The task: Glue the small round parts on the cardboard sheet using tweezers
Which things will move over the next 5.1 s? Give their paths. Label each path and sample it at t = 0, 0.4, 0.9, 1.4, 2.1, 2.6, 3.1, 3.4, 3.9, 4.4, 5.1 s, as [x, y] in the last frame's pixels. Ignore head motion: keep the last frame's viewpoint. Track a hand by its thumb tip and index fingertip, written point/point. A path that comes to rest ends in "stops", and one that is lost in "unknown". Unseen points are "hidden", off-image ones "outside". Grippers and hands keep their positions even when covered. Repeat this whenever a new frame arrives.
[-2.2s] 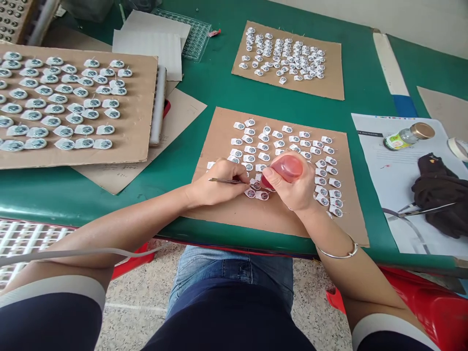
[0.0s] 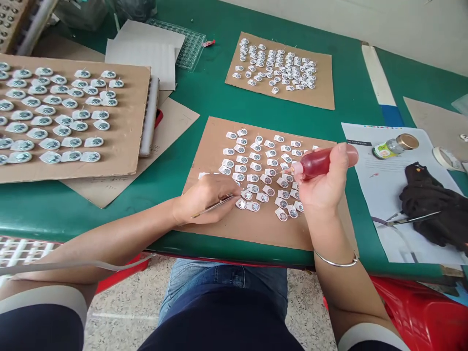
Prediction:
red glue squeeze bottle: [324, 161] [339, 139] [314, 158] [301, 163] [277, 171] stops
thin metal tweezers with yellow end: [215, 205] [231, 181] [230, 201] [235, 206] [246, 230] [245, 229] [244, 229] [244, 228] [244, 225] [243, 221] [241, 218]
left hand: [237, 199]/[240, 202] [247, 181]/[250, 183] [244, 193]/[247, 197] [245, 198]/[246, 204] [252, 211]/[249, 217] [252, 209]/[248, 216] [251, 208]/[248, 216] [251, 208]/[247, 217] [248, 208]/[247, 215] [246, 206]/[245, 213] [245, 208]/[244, 212]
right hand: [338, 150]/[314, 156] [339, 119]/[325, 130] [315, 143]/[307, 154] [297, 150]/[296, 156] [259, 170]/[270, 166] [259, 169]/[270, 165] [261, 167]/[272, 164] [262, 165]/[273, 164] [260, 168]/[273, 164] stops

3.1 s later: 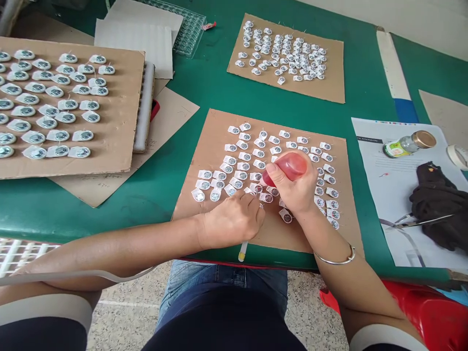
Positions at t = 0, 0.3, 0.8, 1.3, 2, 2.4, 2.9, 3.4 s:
thin metal tweezers with yellow end: [246, 232] [247, 231] [246, 227] [245, 223] [244, 220] [236, 205] [233, 197] [233, 194]
left hand: [255, 210]/[250, 217] [254, 210]/[249, 218] [251, 210]/[250, 216] [249, 208]/[248, 214] [247, 209]/[246, 213] [249, 200]/[254, 205] [248, 195]/[250, 202] [248, 194]/[251, 199]

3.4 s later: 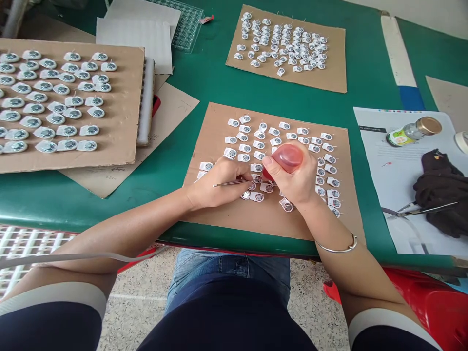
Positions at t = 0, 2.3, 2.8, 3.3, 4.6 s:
red glue squeeze bottle: [284, 160] hidden hidden [398, 103] [301, 140]
thin metal tweezers with yellow end: [233, 183] [183, 124] [196, 133] [221, 135] [214, 198]
left hand: [247, 182]/[251, 188] [209, 129]/[204, 129] [215, 143]/[212, 142] [232, 142]/[238, 143] [230, 190]/[234, 191]

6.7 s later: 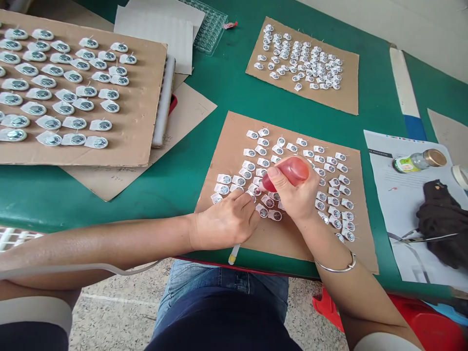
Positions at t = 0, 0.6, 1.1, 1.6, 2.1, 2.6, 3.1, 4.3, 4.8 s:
red glue squeeze bottle: [287, 174] [289, 173] [289, 171] [293, 170] [294, 174] [329, 178] [305, 202] [300, 200] [298, 200]
thin metal tweezers with yellow end: [241, 233] [241, 233] [241, 233] [240, 229] [234, 213] [231, 195] stops
left hand: [254, 215]/[248, 217] [254, 214]/[248, 217] [255, 214]/[249, 215] [250, 210]/[244, 217] [250, 202]/[254, 207] [247, 195]/[249, 197] stops
right hand: [268, 170]/[276, 169] [269, 168]/[277, 170] [270, 167]/[278, 169] [273, 167]/[282, 168] [274, 170]/[285, 171] [298, 176]/[308, 169] [290, 196]/[297, 191] [285, 195]/[290, 193] [284, 195]/[290, 193]

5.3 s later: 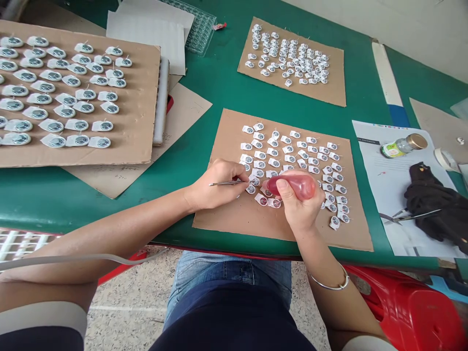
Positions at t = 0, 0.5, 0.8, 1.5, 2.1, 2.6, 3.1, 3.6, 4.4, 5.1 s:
red glue squeeze bottle: [292, 185] [321, 182] [314, 177] [299, 175] [282, 172] [282, 172] [283, 170] [285, 170] [288, 174] [294, 190]
thin metal tweezers with yellow end: [229, 183] [225, 182] [224, 190] [230, 204] [236, 235] [236, 234] [237, 233] [237, 232] [226, 201] [225, 189]
left hand: [244, 183]/[247, 187] [245, 181]/[246, 183] [241, 189]/[245, 193] [242, 197]/[243, 205] [248, 210]/[242, 216] [246, 211]/[241, 216] [247, 210]/[242, 217] [246, 210]/[243, 216] [242, 197]/[246, 201] [240, 190]/[245, 194]
right hand: [277, 181]/[283, 178] [321, 173]/[312, 171] [314, 166]/[309, 165] [289, 165]/[288, 166] [266, 167]/[271, 168] [267, 166]/[271, 168] [268, 164]/[273, 166] [270, 162]/[275, 166] [272, 169]/[279, 170] [284, 182]/[288, 182]

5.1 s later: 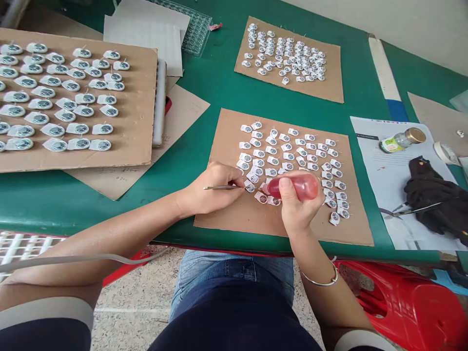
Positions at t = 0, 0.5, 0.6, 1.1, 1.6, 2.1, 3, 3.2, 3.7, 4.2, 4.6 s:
red glue squeeze bottle: [293, 187] [290, 186] [290, 186] [287, 188] [288, 189] [284, 189] [328, 190] [351, 199] [371, 213] [374, 217] [382, 212]
thin metal tweezers with yellow end: [224, 188] [225, 188] [225, 187] [225, 187] [226, 187] [225, 186] [191, 136] [191, 136] [211, 157] [223, 202] [223, 215]
left hand: [239, 188]/[245, 192] [238, 188]/[244, 194] [238, 188]/[243, 193] [238, 189]/[243, 194] [238, 189]/[243, 194] [237, 188]/[243, 193] [221, 140]/[215, 140] [219, 140]/[215, 140] [237, 165]/[230, 162] [241, 201]/[241, 201] [245, 210]/[244, 210]
right hand: [282, 179]/[286, 179] [277, 179]/[282, 180] [276, 179]/[282, 180] [273, 180]/[278, 181] [274, 182]/[280, 182] [271, 182]/[275, 181] [345, 179]/[324, 180] [375, 191]/[346, 190] [403, 209]/[360, 207] [404, 214]/[379, 213] [427, 215]/[372, 202]

